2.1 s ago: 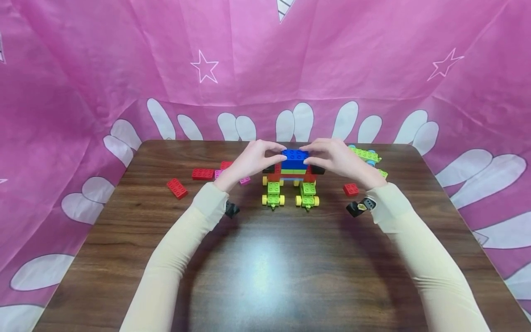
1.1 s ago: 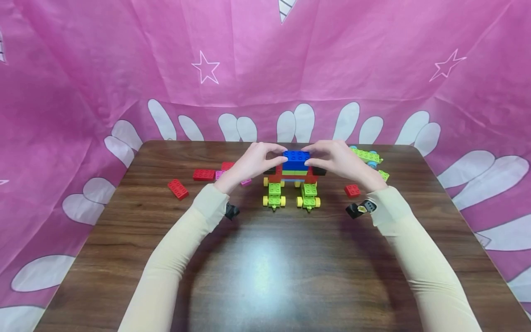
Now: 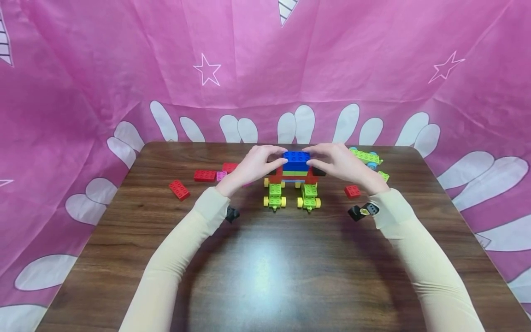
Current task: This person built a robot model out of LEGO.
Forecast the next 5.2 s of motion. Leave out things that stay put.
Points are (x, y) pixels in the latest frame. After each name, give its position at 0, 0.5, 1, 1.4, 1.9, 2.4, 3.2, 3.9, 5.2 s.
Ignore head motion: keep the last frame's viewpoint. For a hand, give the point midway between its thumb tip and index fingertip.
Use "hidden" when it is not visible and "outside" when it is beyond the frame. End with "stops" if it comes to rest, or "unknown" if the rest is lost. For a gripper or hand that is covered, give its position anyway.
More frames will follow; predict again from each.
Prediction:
red 2x4 LEGO brick: (205, 175) (205, 175) (205, 175) (205, 175) (205, 175) (205, 175) (205, 175) (205, 174) (215, 158)
left hand: (293, 157) (293, 157) (293, 157) (293, 157) (283, 156) (244, 158) (205, 174) (205, 175) (215, 157)

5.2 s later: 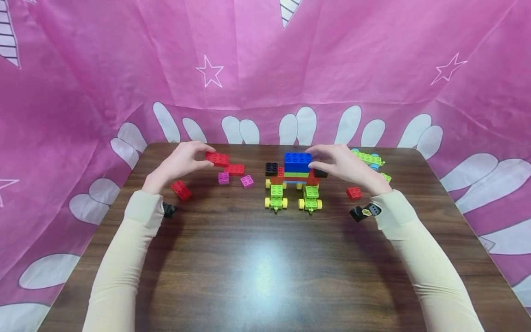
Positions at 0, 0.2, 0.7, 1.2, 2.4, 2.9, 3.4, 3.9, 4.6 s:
red 2x4 LEGO brick: (217, 160) (229, 157) (256, 149) (274, 148) (285, 152) stops
left hand: (216, 158) (228, 156) (257, 149) (275, 148) (286, 151) (288, 154) stops

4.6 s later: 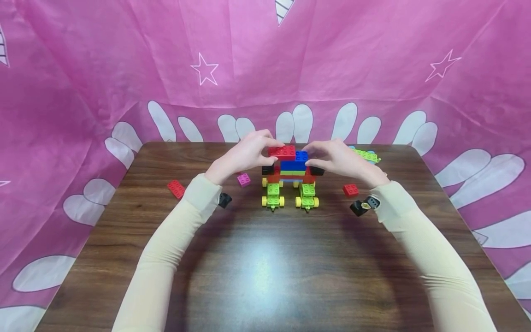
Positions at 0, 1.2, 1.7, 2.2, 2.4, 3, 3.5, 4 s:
left hand: (287, 153) (296, 151) (293, 151) (284, 151) (283, 151) (279, 151) (265, 144) (241, 160)

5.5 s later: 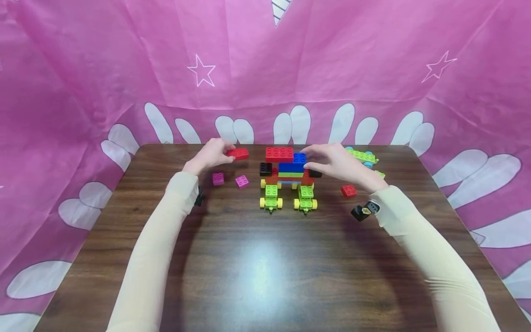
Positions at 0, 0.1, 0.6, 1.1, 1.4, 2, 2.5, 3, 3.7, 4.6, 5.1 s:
red 2x4 LEGO brick: (237, 154) (239, 150) (250, 139) (265, 130) (278, 132) (303, 140) (311, 149) (308, 154) stops
left hand: (238, 155) (239, 152) (249, 138) (264, 130) (277, 132) (303, 140) (310, 148) (309, 151) (307, 153) (281, 151) (275, 152)
right hand: (308, 160) (308, 161) (309, 161) (309, 161) (309, 160) (322, 163) (327, 170) (327, 170) (325, 170) (320, 153) (307, 153)

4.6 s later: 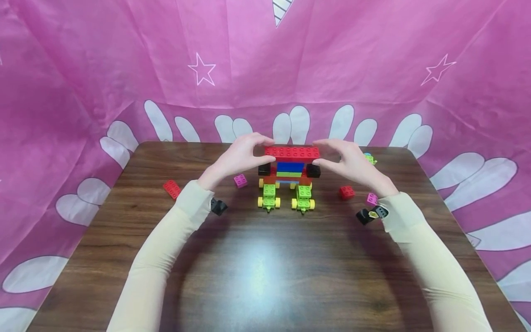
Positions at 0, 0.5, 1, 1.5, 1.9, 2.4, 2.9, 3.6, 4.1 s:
right hand: (319, 154) (306, 153) (306, 154) (304, 154) (304, 155) (305, 155) (303, 154) (315, 156) (320, 156)

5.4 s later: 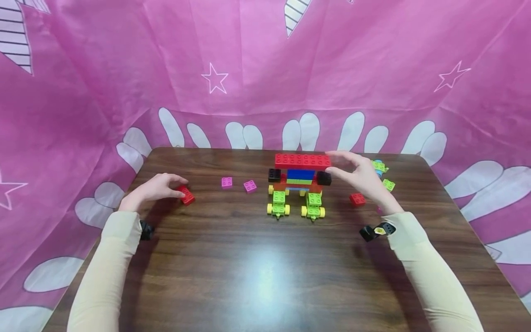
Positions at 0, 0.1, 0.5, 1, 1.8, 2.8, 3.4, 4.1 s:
red 2x4 LEGO brick: (185, 195) (185, 194) (185, 194) (185, 194) (190, 191) (192, 183) (211, 161) (256, 145)
left hand: (187, 190) (186, 192) (185, 191) (182, 192) (187, 193) (188, 183) (206, 162) (250, 145)

